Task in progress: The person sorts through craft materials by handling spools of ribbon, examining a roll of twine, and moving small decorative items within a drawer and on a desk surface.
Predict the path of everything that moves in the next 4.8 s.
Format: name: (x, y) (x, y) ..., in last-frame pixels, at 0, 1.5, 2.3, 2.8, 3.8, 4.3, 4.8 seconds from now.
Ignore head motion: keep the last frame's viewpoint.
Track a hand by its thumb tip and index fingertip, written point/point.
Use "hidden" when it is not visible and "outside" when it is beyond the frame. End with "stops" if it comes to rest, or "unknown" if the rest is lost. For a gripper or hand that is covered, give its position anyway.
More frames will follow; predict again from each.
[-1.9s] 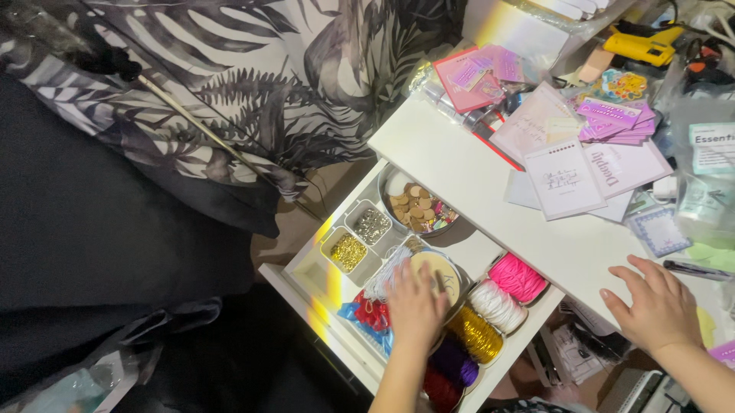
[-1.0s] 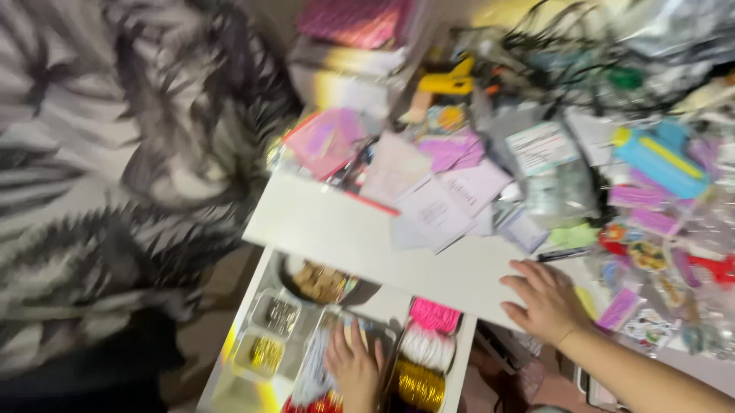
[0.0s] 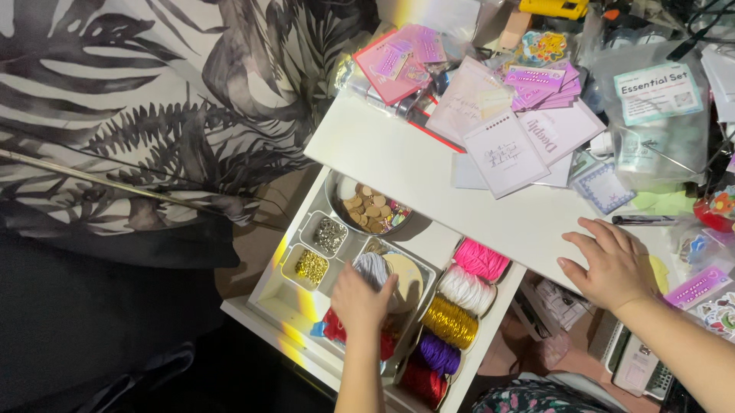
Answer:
bundle of white cord: (371, 273) (418, 373) (450, 396) (402, 370) (400, 346) (442, 375) (443, 382)
left hand: (398, 281)/(347, 268) outside/(403, 354) outside/(444, 338) (370, 370)/(402, 325) (407, 368)/(396, 364) outside/(423, 339) unknown
right hand: (564, 268)/(569, 243) (435, 405)/(402, 333) outside/(433, 406) (424, 380)/(409, 345) (444, 342)/(429, 320) (473, 398)/(467, 397) (488, 372)/(471, 378)

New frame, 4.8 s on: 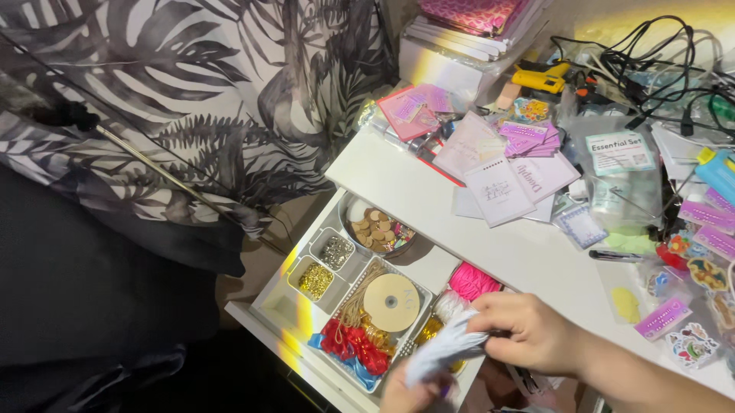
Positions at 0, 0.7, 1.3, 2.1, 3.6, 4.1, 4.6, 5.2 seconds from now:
bundle of white cord: (446, 348) (385, 349) (302, 304) (307, 314) stops
right hand: (484, 347)/(469, 350) (440, 381)/(428, 368) (514, 261)/(520, 235) (512, 263)/(519, 236) (509, 256)/(515, 232) (516, 260)/(525, 243) (515, 259)/(523, 242) (512, 257)/(516, 238)

